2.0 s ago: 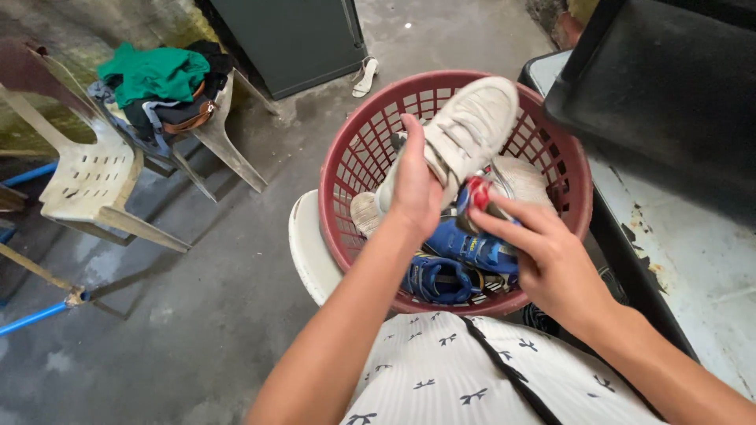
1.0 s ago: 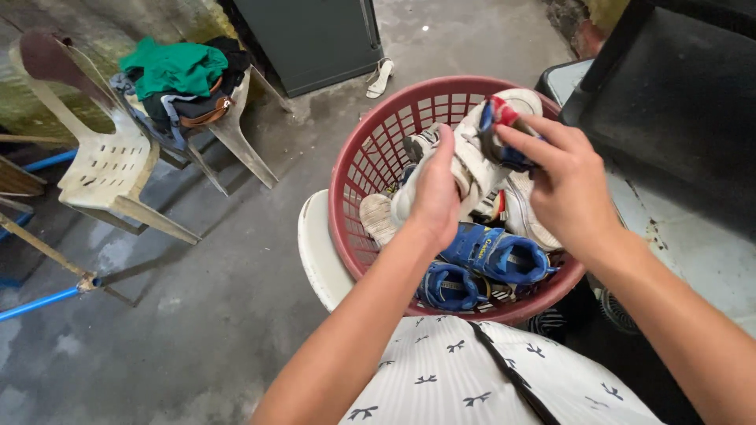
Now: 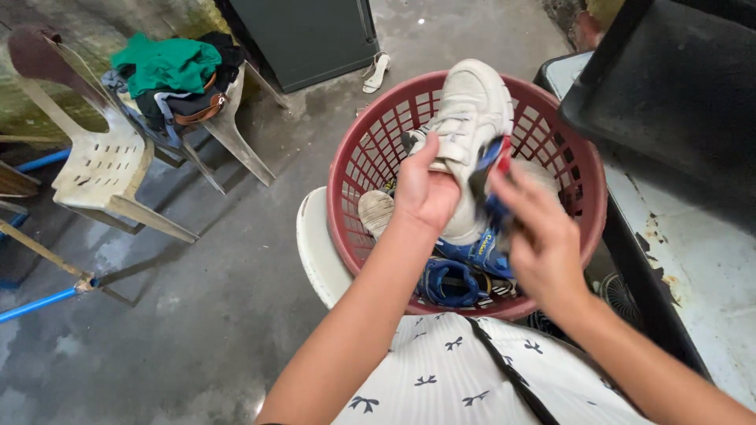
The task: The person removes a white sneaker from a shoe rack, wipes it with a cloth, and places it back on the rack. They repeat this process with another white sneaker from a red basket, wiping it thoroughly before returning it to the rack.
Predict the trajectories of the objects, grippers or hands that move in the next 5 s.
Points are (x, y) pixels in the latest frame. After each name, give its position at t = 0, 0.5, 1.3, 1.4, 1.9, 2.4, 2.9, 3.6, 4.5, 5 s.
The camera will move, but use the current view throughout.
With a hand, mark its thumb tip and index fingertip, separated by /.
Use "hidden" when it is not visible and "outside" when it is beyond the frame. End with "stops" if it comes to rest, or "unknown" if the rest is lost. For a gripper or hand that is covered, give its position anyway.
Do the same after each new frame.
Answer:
white strap sneaker: (469, 136) (446, 96) (427, 94) (430, 85) (438, 99) (426, 101) (428, 102) (453, 131) (426, 159) (429, 224)
multicolored patterned cloth: (494, 183) (460, 181) (502, 134) (481, 142) (485, 210) (475, 216) (457, 238) (493, 155) (416, 231) (435, 209)
left hand: (434, 130)/(457, 116) (408, 104)/(433, 90) (394, 110)/(411, 87) (397, 107)/(410, 85) (400, 114)/(414, 93) (391, 120)/(410, 100) (395, 120)/(412, 99) (421, 142)/(441, 126) (385, 161)/(420, 152) (403, 208)/(435, 202)
right hand: (528, 225)/(502, 166) (498, 225)/(456, 194) (524, 179)/(506, 125) (505, 198)/(477, 155) (497, 194)/(488, 190) (484, 198)/(474, 195) (460, 219)/(446, 212) (508, 176)/(499, 121) (445, 288)/(406, 240) (465, 256)/(424, 213)

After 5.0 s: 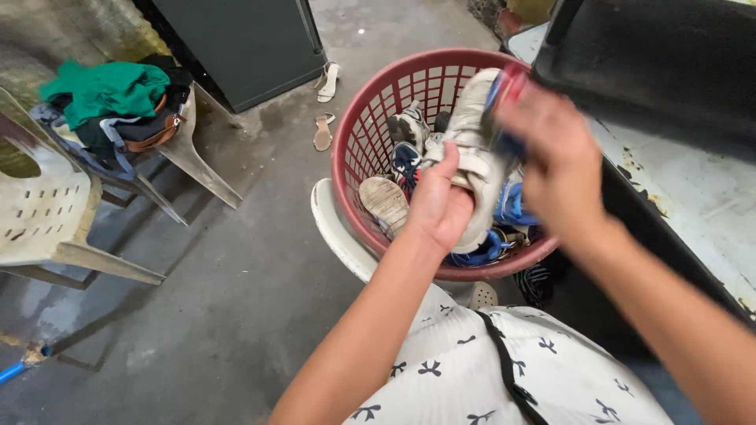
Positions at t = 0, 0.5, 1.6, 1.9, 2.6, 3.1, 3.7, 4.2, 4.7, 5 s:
white strap sneaker: (475, 153) (513, 160) (598, 133) (575, 139) (528, 142) (456, 152) (429, 161) (479, 138) (547, 133) (564, 125)
multicolored patterned cloth: (506, 112) (561, 97) (656, 65) (651, 87) (600, 91) (516, 104) (449, 128) (594, 79) (620, 66) (612, 58)
left hand: (449, 142)/(476, 133) (487, 158)/(499, 155) (602, 118)/(616, 117) (620, 121)/(625, 156) (594, 151)/(576, 154) (516, 162)/(501, 180) (490, 173)/(481, 189) (515, 160)/(509, 174) (495, 120)/(548, 116) (518, 102)/(566, 98)
right hand: (538, 153)/(501, 112) (587, 135)/(561, 91) (678, 97)/(660, 68) (693, 101)/(672, 76) (639, 107)/(602, 95) (554, 119)/(512, 102) (500, 153)/(442, 128) (620, 117)/(590, 69) (631, 109)/(606, 64) (637, 103)/(603, 64)

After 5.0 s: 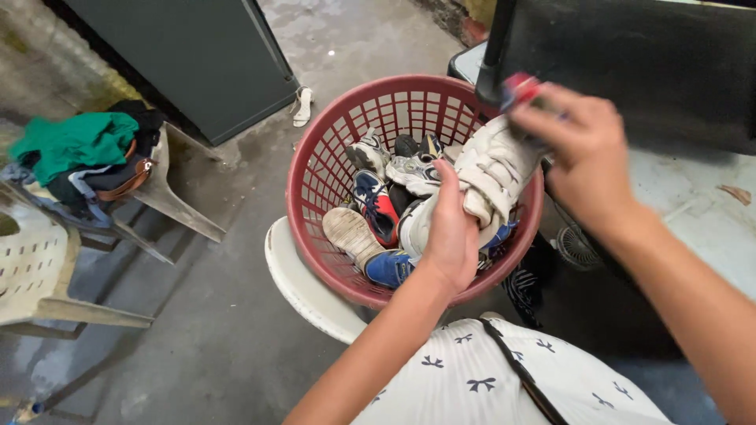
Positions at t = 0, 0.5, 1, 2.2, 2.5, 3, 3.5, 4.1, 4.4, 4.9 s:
white strap sneaker: (484, 177) (491, 148) (491, 132) (488, 150) (468, 111) (449, 101) (453, 99) (461, 101) (477, 96) (515, 124)
multicolored patterned cloth: (526, 109) (535, 164) (530, 142) (513, 93) (468, 216) (463, 236) (483, 212) (493, 217) (547, 135) (577, 102)
left hand: (433, 159)/(488, 146) (414, 140)/(483, 128) (429, 122)/(489, 108) (436, 127)/(469, 113) (426, 116)/(446, 97) (410, 106)/(428, 88) (416, 110)/(430, 90) (425, 116)/(441, 96) (445, 113)/(465, 96) (478, 128)/(493, 112)
right hand: (557, 150)/(516, 116) (562, 202)/(535, 155) (575, 174)/(536, 136) (547, 135)/(512, 85) (512, 262)/(470, 226) (510, 281)/(461, 241) (516, 256)/(479, 224) (522, 262)/(492, 220) (578, 166)/(557, 108) (593, 141)/(582, 86)

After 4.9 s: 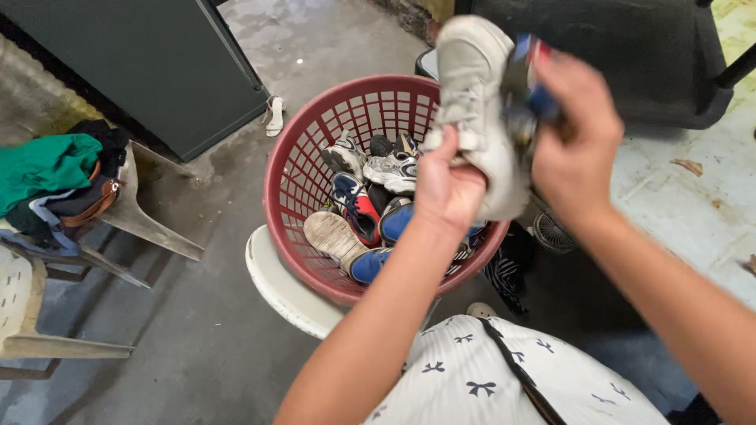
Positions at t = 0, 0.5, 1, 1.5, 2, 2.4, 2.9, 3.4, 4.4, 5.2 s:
white strap sneaker: (480, 116) (483, 120) (470, 109) (453, 139) (432, 150) (439, 146) (472, 134) (469, 115) (475, 107) (421, 141)
multicolored patterned cloth: (529, 89) (540, 90) (516, 165) (482, 108) (487, 90) (513, 83) (518, 119) (522, 110) (512, 171) (501, 190)
left hand: (445, 122)/(458, 106) (455, 131)/(467, 116) (444, 116)/(453, 101) (479, 141)/(486, 125) (471, 169)/(473, 160) (472, 169)/(479, 161) (487, 143)/(492, 128) (480, 116)/(487, 103) (451, 106)/(464, 91) (396, 137)/(414, 122)
right hand: (549, 124)/(531, 72) (560, 113)/(548, 66) (539, 198)/(513, 165) (515, 149)/(476, 115) (519, 124)/(473, 107) (548, 130)/(500, 100) (544, 166)/(515, 127) (551, 150)/(516, 112) (519, 193)/(520, 145) (524, 213)/(491, 179)

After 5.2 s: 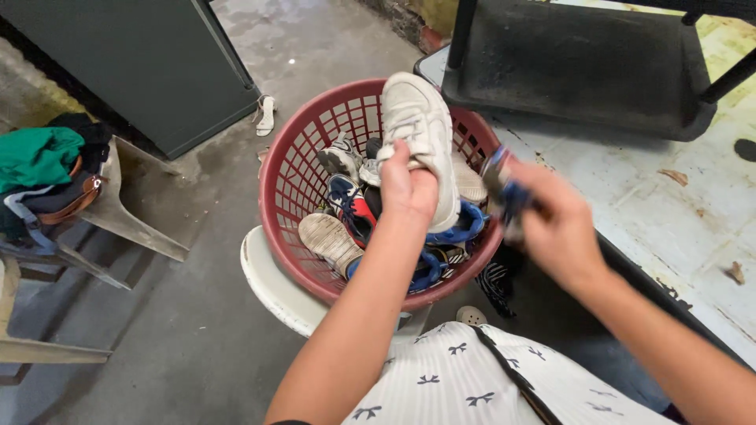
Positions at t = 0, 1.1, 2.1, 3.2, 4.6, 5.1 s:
white strap sneaker: (421, 142) (401, 145) (534, 160) outside outside outside
multicolored patterned cloth: (506, 191) (434, 207) (584, 236) outside outside outside
left hand: (396, 138)/(414, 123) (324, 131)/(401, 113) (527, 143)/(542, 133) outside outside outside
right hand: (527, 215)/(496, 180) (462, 242)/(427, 209) (550, 217)/(560, 203) outside outside outside

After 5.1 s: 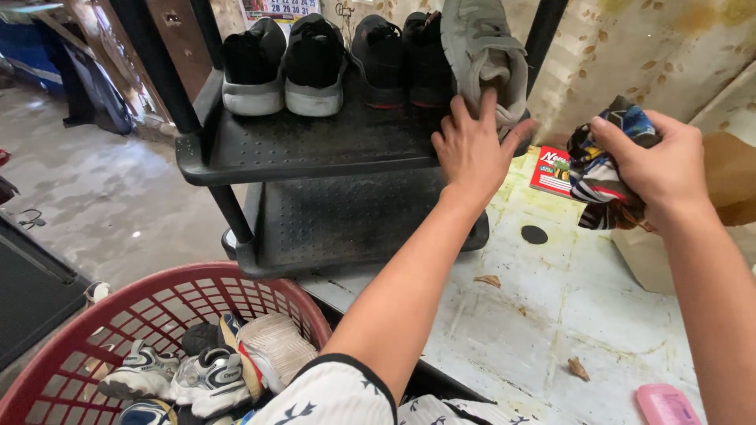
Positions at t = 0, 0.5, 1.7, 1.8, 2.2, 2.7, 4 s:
white strap sneaker: (484, 59) (482, 54) (479, 69) (478, 68) (478, 65) (471, 52) (433, 68)
multicolored patterned cloth: (611, 163) (581, 206) (567, 233) (559, 241) (536, 252) (527, 218) (425, 246)
left hand: (530, 127)/(487, 96) (515, 122)/(485, 75) (487, 147)/(467, 97) (490, 152)/(473, 106) (499, 170)/(489, 128) (493, 151)/(485, 115) (379, 195)/(367, 168)
right hand: (595, 126)/(603, 128) (570, 165)/(574, 169) (561, 189)/(559, 193) (556, 196)/(555, 199) (533, 209)/(531, 216) (538, 168)/(527, 177) (436, 191)/(428, 209)

